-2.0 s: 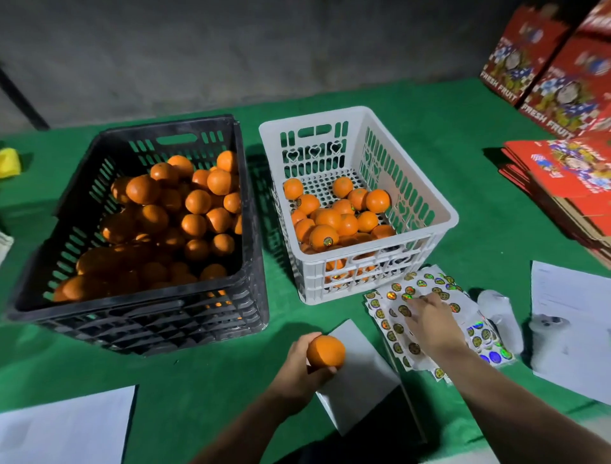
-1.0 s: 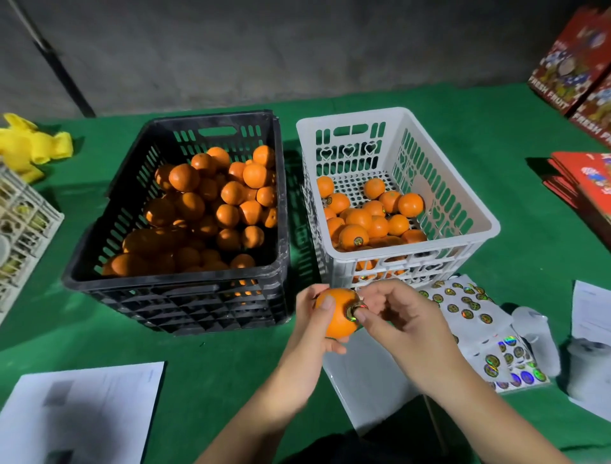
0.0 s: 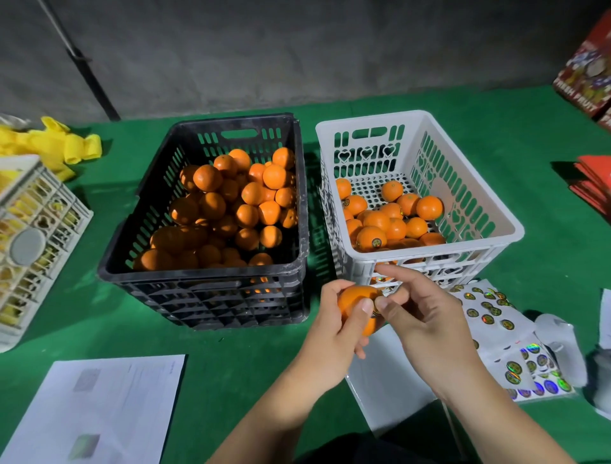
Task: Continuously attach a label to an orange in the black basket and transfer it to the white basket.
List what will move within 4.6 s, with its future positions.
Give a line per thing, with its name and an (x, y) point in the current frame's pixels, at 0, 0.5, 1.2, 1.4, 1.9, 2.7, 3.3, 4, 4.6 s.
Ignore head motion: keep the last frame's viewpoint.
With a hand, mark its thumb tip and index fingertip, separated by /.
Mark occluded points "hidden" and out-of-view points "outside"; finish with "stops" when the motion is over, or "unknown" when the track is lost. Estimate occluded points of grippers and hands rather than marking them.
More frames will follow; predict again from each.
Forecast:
orange: (359, 309) (329, 325) (341, 278) (362, 236) hidden hidden hidden hidden hidden
orange: (247, 215) (247, 215) (247, 215) (247, 215) (247, 215) (257, 183) (327, 249) (324, 244) (349, 245)
left hand: (366, 301)/(359, 288) (321, 308)/(326, 312) (323, 260)/(342, 258) (352, 237)/(344, 220) (271, 223)/(269, 209) (287, 208)/(267, 180) (346, 269)/(330, 221) (349, 275)/(323, 211) (378, 280)/(349, 215)
right hand: (379, 298)/(377, 268) (440, 237)/(448, 216) (330, 256)/(333, 228) (360, 214)/(363, 190) (367, 211)/(365, 196) (367, 207)/(367, 192) (336, 244)/(338, 200) (348, 240)/(352, 180) (381, 206)/(324, 214)

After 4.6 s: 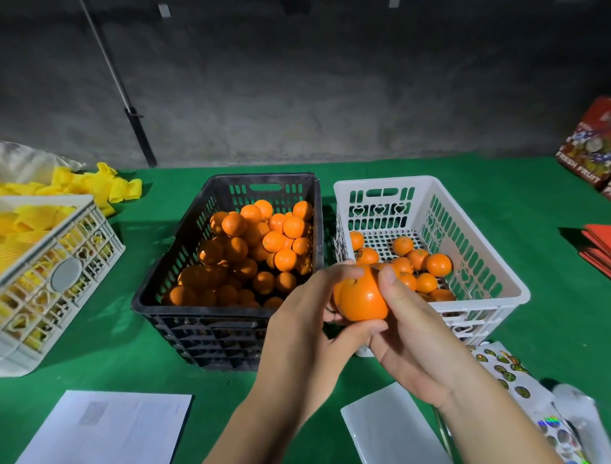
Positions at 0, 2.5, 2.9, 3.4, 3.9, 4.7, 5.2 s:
orange: (273, 241) (300, 233) (378, 345) (403, 414) (401, 415) (395, 404) (404, 381)
left hand: (386, 328)/(363, 271) (316, 236)/(295, 223) (396, 373)/(379, 324) (420, 446)/(408, 390) (419, 446)/(404, 389) (413, 434)/(399, 377) (420, 405)/(406, 352)
right hand: (388, 266)/(341, 267) (388, 275)/(397, 263) (419, 377)/(428, 347) (487, 416)/(492, 403) (493, 417)/(494, 415) (410, 401)/(417, 407) (402, 367)/(385, 358)

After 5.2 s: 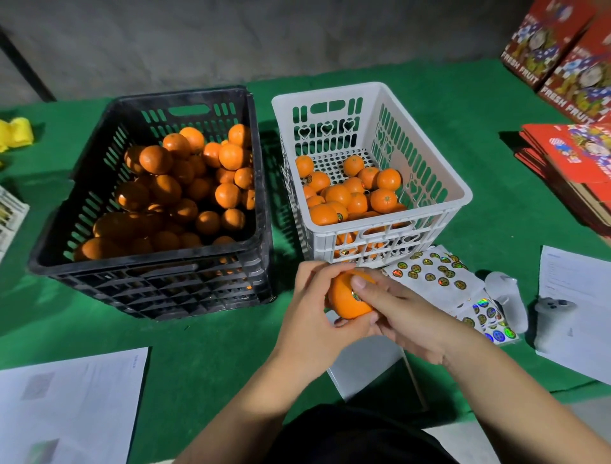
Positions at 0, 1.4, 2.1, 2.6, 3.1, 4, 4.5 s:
orange: (227, 195) (227, 195) (234, 191) (255, 182) (307, 255) (317, 327) (327, 337)
partly used white sticker sheet: (436, 279) (436, 279) (436, 279) (436, 279) (436, 279) (433, 302) (389, 340)
left hand: (370, 312)/(354, 266) (232, 207)/(240, 192) (237, 199)/(225, 180) (278, 187)/(238, 152) (331, 269)/(298, 227) (333, 346)/(315, 308) (339, 359)/(326, 319)
right hand: (350, 280)/(335, 275) (299, 197)/(305, 176) (301, 195)/(310, 183) (306, 195)/(314, 193) (332, 243)/(324, 223) (407, 327)/(406, 306) (363, 339)/(362, 319)

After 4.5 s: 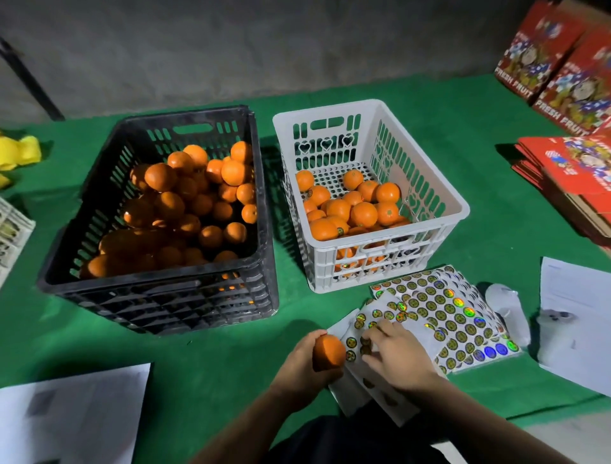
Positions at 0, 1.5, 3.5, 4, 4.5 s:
orange: (328, 352) (336, 324) hidden hidden hidden
left hand: (341, 374)/(328, 334) (348, 334)/(345, 308) unknown
right hand: (365, 354)/(363, 333) (337, 353)/(329, 290) (298, 217)/(299, 197) (300, 216)/(301, 195) (302, 214)/(302, 198)

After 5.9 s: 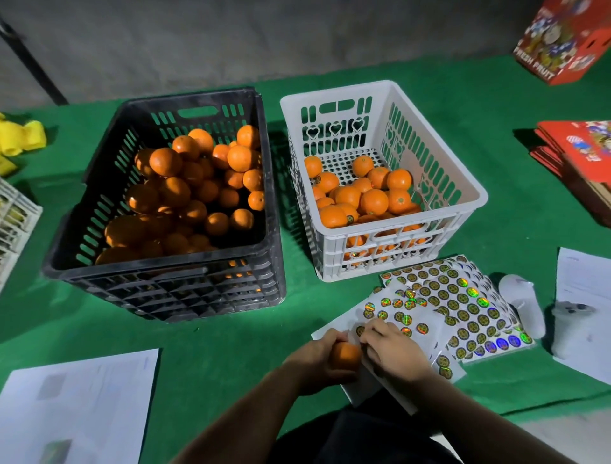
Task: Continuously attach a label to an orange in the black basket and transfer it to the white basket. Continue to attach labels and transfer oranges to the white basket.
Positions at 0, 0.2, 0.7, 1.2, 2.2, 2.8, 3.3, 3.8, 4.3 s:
orange: (345, 356) (343, 355) (333, 340) (335, 320) (338, 282) hidden hidden hidden hidden
orange: hidden hidden hidden hidden hidden hidden (220, 203) (307, 274) (307, 281)
left hand: (355, 376)/(348, 341) (356, 374)/(346, 339) (357, 361)/(339, 326) (343, 313)/(342, 303) (323, 254)/(339, 256) (214, 242)/(208, 236) (239, 212)/(212, 203) (315, 271)/(320, 267) (326, 294)/(317, 272)
right hand: (365, 344)/(360, 334) (365, 336)/(364, 340) (343, 340)/(343, 334) (339, 308)/(336, 300) (341, 254)/(319, 262) (342, 163)/(330, 172) (348, 195)/(332, 197) (353, 212)/(336, 210) (342, 238)/(331, 233)

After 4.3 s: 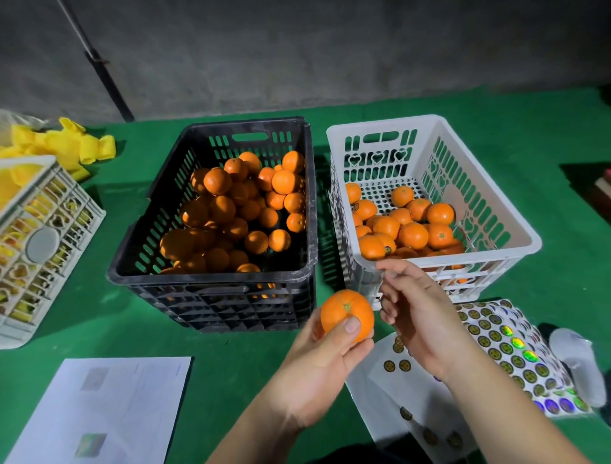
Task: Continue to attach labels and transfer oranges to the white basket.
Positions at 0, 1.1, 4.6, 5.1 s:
left hand: (368, 334)/(356, 305) (387, 346)/(354, 291) unknown
right hand: (384, 275)/(372, 268) (374, 316)/(371, 312) (337, 397)/(340, 377) (382, 381)/(383, 348)

